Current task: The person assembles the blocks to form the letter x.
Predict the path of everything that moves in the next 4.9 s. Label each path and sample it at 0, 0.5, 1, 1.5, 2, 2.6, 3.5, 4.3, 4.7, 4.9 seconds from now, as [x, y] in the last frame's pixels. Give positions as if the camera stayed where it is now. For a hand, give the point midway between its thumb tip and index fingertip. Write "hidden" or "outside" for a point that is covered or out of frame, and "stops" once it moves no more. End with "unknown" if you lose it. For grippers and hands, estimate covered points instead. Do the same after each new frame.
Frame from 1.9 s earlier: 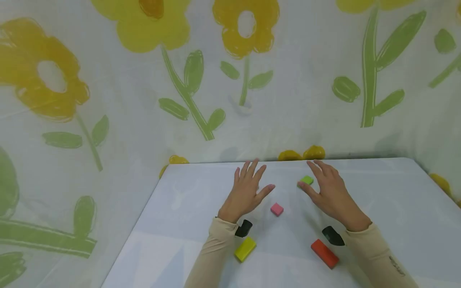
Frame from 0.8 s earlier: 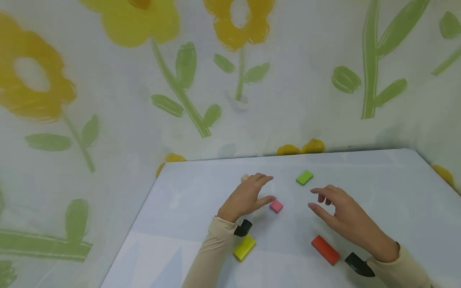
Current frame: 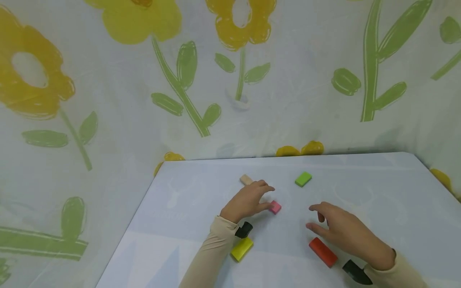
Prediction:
left hand: [272, 200] [274, 204] [275, 208] stops
right hand: [308, 222] [309, 232] [313, 244] [316, 249] [317, 250] [317, 250] [317, 249] [314, 247] stops

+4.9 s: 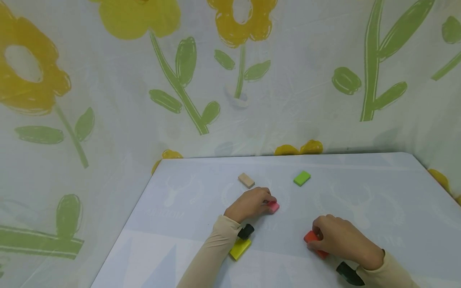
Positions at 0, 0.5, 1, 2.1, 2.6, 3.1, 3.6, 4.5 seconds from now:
red rectangular block: [316, 245] [314, 242] [313, 240] [309, 236] [306, 233] [303, 230] [300, 228] [294, 224]
right hand: [312, 245] [311, 245] [308, 242] [303, 238] [301, 234] [297, 231] [294, 228] [289, 225]

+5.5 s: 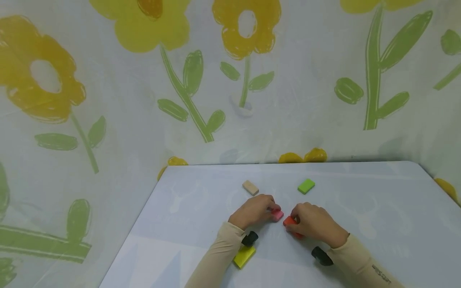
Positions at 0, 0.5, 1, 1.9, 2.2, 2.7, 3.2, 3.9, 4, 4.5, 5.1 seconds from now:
right hand: [290, 230] [288, 229] [287, 228] [285, 229] [284, 229] [284, 229] [284, 228] [283, 228] [283, 228] [283, 228] [282, 224]

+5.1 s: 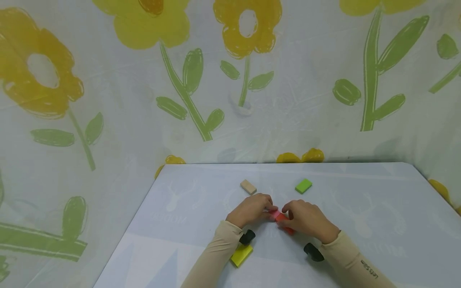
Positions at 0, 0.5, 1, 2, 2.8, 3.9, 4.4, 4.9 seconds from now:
left hand: [275, 217] [275, 217] [274, 217] [275, 217] [271, 205] [243, 233] [244, 250] [243, 260]

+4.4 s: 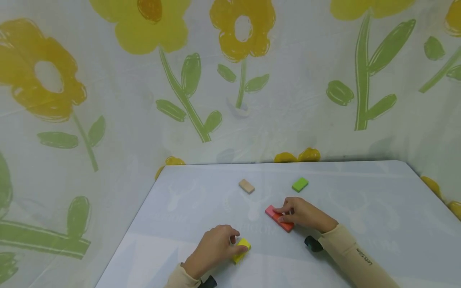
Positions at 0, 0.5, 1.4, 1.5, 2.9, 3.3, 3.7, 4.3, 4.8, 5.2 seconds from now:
yellow rectangular block: [241, 250] [240, 250] [239, 248] [239, 247] [248, 235] [250, 231] [251, 228] [256, 224] stops
left hand: [242, 246] [241, 255] [241, 250] [242, 249] [250, 236] [251, 232] [253, 229] [258, 225] stops

